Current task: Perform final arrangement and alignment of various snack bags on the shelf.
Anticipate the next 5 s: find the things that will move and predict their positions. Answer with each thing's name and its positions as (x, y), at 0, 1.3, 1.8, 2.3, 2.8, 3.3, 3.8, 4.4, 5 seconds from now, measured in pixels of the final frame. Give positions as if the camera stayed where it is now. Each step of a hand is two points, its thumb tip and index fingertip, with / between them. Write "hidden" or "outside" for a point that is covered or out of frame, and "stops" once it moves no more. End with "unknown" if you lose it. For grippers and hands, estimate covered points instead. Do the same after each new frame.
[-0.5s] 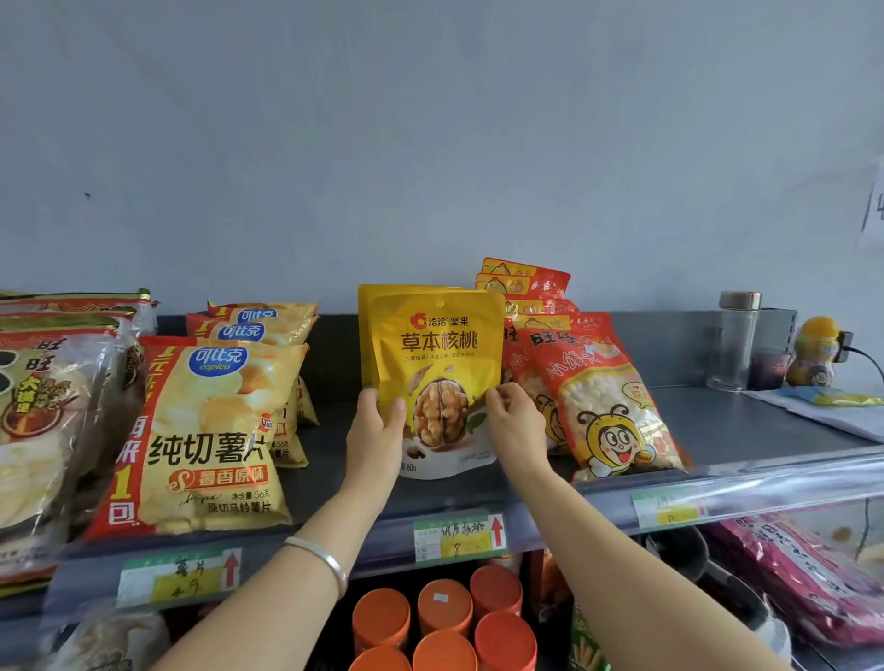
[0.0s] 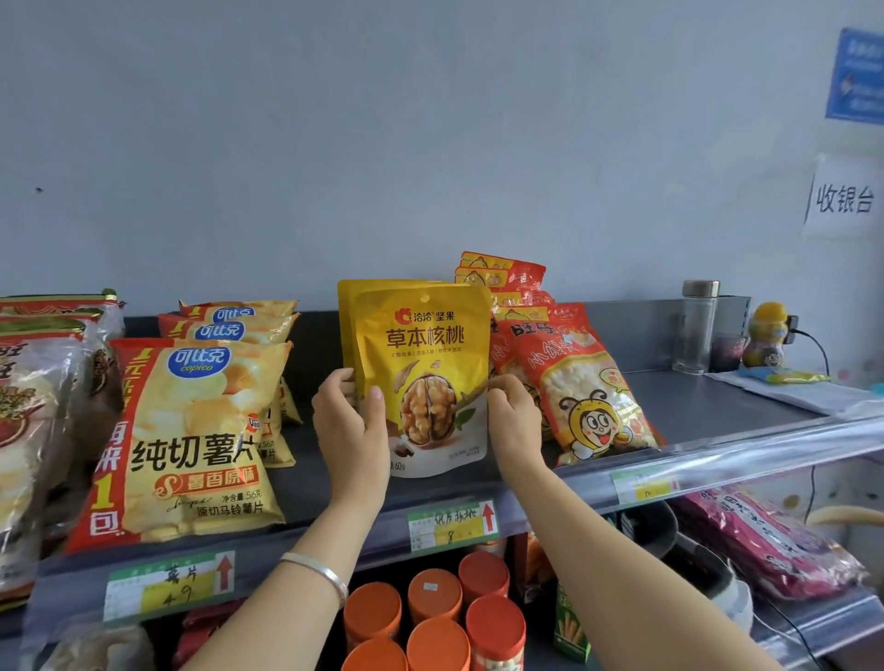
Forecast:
red snack bag with bee cartoon: (583, 387) (566, 391) (568, 396) (558, 403) (557, 406) (560, 408) (565, 397) (569, 358) (561, 354)
bunch of red snack bags: (504, 315) (504, 315) (530, 306) (535, 303) (560, 297) (599, 288) (677, 290) stops
left hand: (374, 384)/(353, 369) (566, 347)/(520, 352) (520, 312)/(489, 324) (506, 300)/(474, 318) (479, 299)/(457, 310) (488, 300)/(504, 318) (542, 334)/(514, 343) (574, 359)/(522, 331) (562, 350)/(520, 325)
right hand: (497, 393)/(480, 389) (572, 350)/(567, 362) (585, 315)/(588, 317) (557, 320)/(552, 328) (560, 323)/(556, 321) (560, 325)/(560, 323) (582, 339)/(594, 346) (595, 337)/(607, 324) (586, 349)/(589, 340)

